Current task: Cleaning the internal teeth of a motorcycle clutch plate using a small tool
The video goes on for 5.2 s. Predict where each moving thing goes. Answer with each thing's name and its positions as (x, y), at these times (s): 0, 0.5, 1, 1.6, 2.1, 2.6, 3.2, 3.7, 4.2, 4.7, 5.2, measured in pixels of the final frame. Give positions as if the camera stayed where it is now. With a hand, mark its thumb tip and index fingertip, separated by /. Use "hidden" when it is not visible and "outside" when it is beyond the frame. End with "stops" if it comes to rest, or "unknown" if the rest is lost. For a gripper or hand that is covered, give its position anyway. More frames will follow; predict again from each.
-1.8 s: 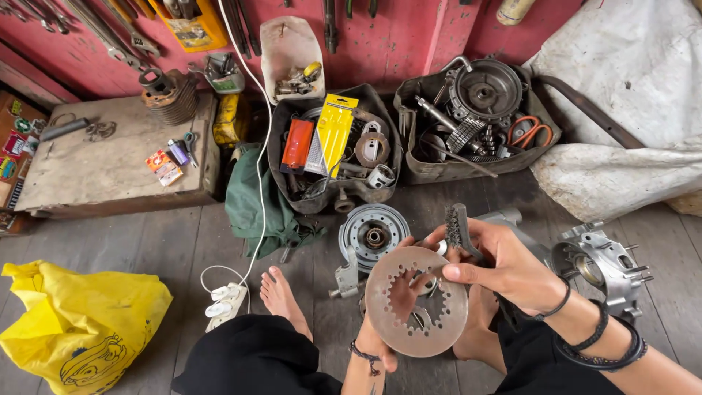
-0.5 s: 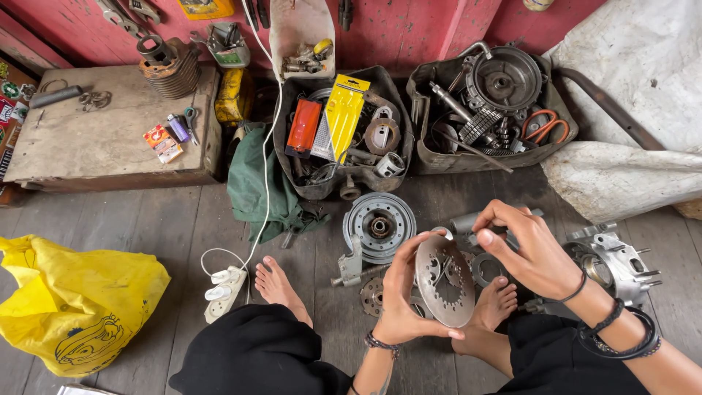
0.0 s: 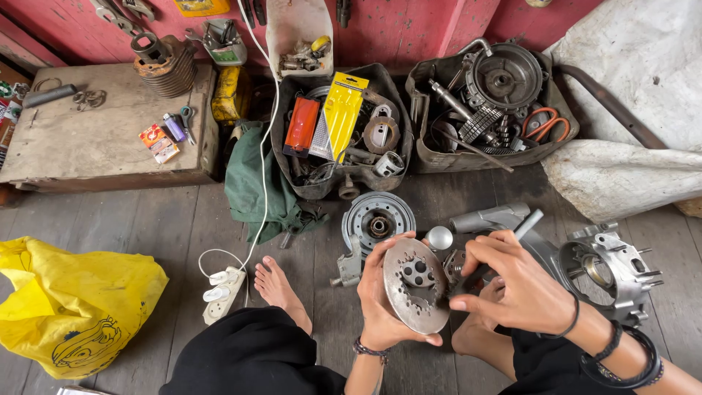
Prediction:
toothed metal clutch plate: (417, 286) (423, 296) (410, 288) (414, 297) (412, 305) (414, 304) (437, 292) (455, 319) (437, 306) (444, 325) (449, 335)
small black-handled wire brush: (483, 269) (477, 274) (480, 271) (478, 267) (473, 267) (470, 263) (484, 264) (489, 262) (479, 283) (485, 288) (489, 279)
left hand: (435, 345)/(396, 241) (436, 356)/(403, 252) (435, 349)/(381, 243) (437, 361)/(384, 252) (436, 372)/(384, 256) (436, 369)/(387, 254) (473, 343)/(418, 246) (471, 381)/(448, 258) (458, 368)/(440, 262) (444, 384)/(452, 279) (445, 390)/(453, 279)
right hand: (453, 305)/(475, 279) (449, 305)/(473, 277) (440, 324)/(467, 291) (446, 311)/(464, 279) (448, 295)/(468, 264) (446, 284)/(467, 259) (452, 293)/(470, 270) (453, 322)/(468, 280) (440, 365)/(464, 314) (450, 386)/(464, 321) (455, 360)/(470, 301)

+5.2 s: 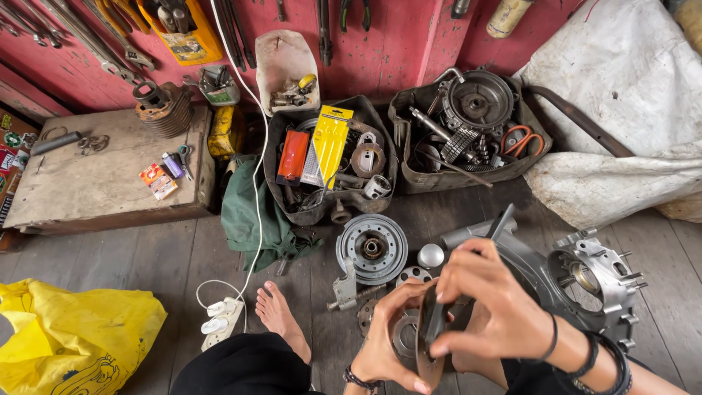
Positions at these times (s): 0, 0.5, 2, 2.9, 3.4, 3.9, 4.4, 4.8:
toothed metal clutch plate: (430, 338) (430, 336) (420, 312) (426, 299) (403, 278) (375, 277) (375, 281) (386, 282)
small black-handled wire brush: (463, 283) (469, 264) (444, 310) (449, 294) (433, 293) (442, 270) (437, 297) (439, 299)
left hand: (427, 389)/(432, 286) (428, 388)/(436, 291) (418, 353)/(419, 273) (432, 327)/(420, 261) (412, 299)/(405, 252) (375, 305)/(366, 243) (384, 324)/(354, 250) (394, 324)/(369, 246)
right hand: (436, 361)/(448, 305) (436, 333)/(453, 288) (421, 307)/(424, 286) (428, 290)/(429, 279) (419, 295)/(418, 282) (425, 273)/(425, 261) (413, 302)/(424, 298) (414, 303)/(425, 301)

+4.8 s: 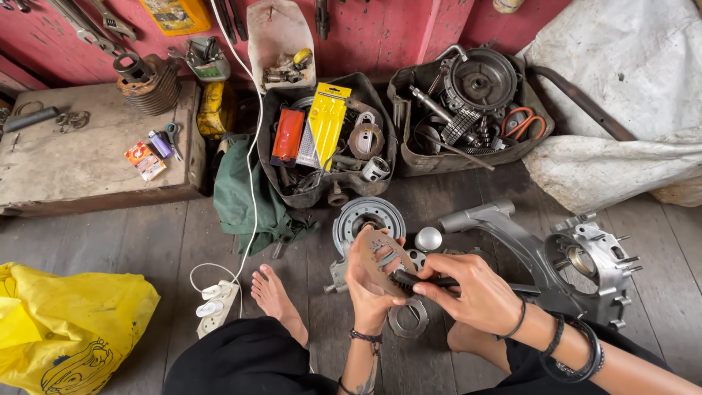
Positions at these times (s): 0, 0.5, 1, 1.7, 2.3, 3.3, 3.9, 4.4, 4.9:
toothed metal clutch plate: (388, 264) (393, 265) (413, 273) (393, 270) (402, 272) (409, 275) (403, 274) (406, 278) (416, 293)
small black-handled wire brush: (442, 282) (437, 285) (439, 283) (435, 307) (437, 297) (436, 307) (438, 307) (442, 314) (444, 288)
left hand: (398, 308)/(369, 228) (383, 298)/(389, 229) (421, 309)/(407, 232) (382, 305)/(377, 230) (426, 306)/(396, 236) (409, 324)/(403, 244) (403, 272)/(401, 238) (381, 305)/(411, 239) (407, 328)/(405, 246)
right hand: (416, 286)/(428, 284) (421, 289)/(419, 287) (420, 287)/(415, 263) (417, 310)/(405, 290) (418, 299)/(405, 281) (416, 306)/(405, 288) (422, 311)/(410, 295) (421, 319)/(411, 303) (417, 290)/(408, 272)

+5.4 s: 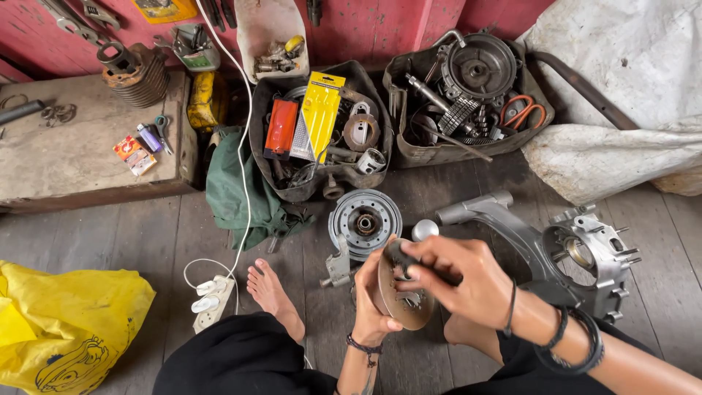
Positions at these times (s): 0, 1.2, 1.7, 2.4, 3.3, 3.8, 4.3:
toothed metal clutch plate: (406, 286) (410, 292) (403, 277) (397, 285) (414, 290) (413, 284) (419, 298)
small black-handled wire brush: (437, 271) (437, 266) (428, 289) (425, 264) (442, 292) (436, 303) (449, 264)
left hand: (399, 328)/(398, 248) (396, 328)/(390, 250) (392, 313)/(403, 239) (386, 309)/(394, 243) (400, 330)/(415, 251) (400, 322)/(413, 238) (411, 334)/(414, 257)
right hand: (415, 270)/(406, 251) (416, 265)/(408, 246) (406, 284)/(396, 265) (406, 265)/(396, 246) (419, 294)/(410, 277) (416, 304)/(409, 283) (427, 263)/(424, 240)

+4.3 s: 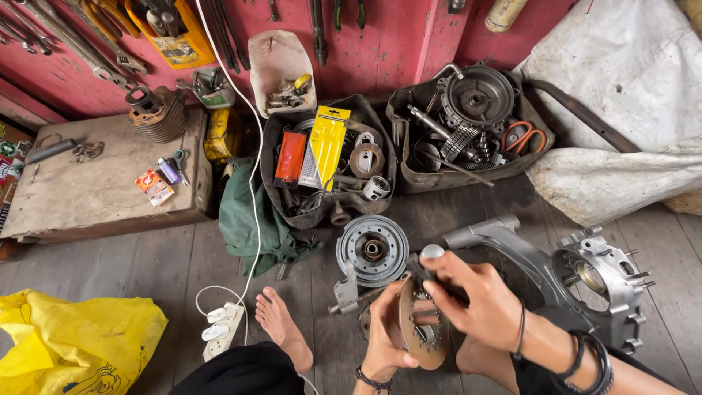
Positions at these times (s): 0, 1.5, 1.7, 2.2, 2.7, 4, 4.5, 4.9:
toothed metal clutch plate: (422, 323) (417, 316) (414, 318) (405, 304) (415, 305) (413, 327) (389, 309) (399, 310)
small black-handled wire brush: (451, 289) (442, 301) (440, 296) (434, 325) (443, 310) (458, 287) (450, 321) (457, 318)
left hand: (414, 359)/(417, 282) (408, 351)/(409, 284) (399, 349)/(408, 274) (399, 339)/(401, 267) (416, 341)/(409, 280) (392, 350)/(419, 274) (378, 357)/(374, 260) (395, 353)/(384, 266)
right hand: (429, 288)/(426, 265) (420, 302)/(412, 283) (420, 297)/(414, 277) (415, 327)/(407, 307) (419, 307)/(416, 290) (439, 286)/(436, 267) (444, 321)/(440, 318) (435, 323)/(434, 315)

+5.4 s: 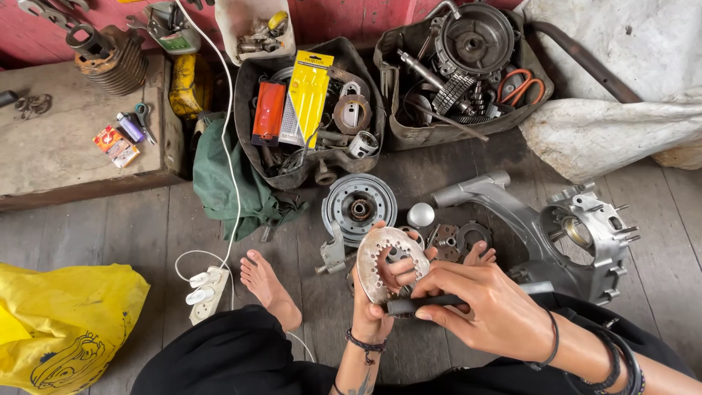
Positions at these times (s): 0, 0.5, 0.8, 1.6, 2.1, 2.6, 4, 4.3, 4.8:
toothed metal clutch plate: (393, 267) (387, 269) (393, 270) (392, 272) (392, 273) (387, 269) (428, 281) (416, 273) (398, 267)
small black-handled wire brush: (443, 301) (452, 287) (457, 280) (469, 277) (463, 280) (461, 301) (462, 292) (456, 292) (459, 306)
left hand: (377, 313)/(381, 225) (374, 307)/(368, 222) (386, 317)/(376, 224) (389, 325)/(371, 227) (408, 324)/(375, 238) (405, 324)/(360, 234) (446, 316)/(422, 230) (418, 323)/(405, 226) (387, 314)/(379, 226)
right hand: (419, 312)/(421, 297) (428, 297)/(428, 284) (432, 287)/(432, 278) (445, 283)/(448, 274) (438, 285)/(440, 277) (438, 311)/(436, 299) (437, 297)/(426, 281) (433, 297)/(433, 286) (434, 317)/(435, 307)

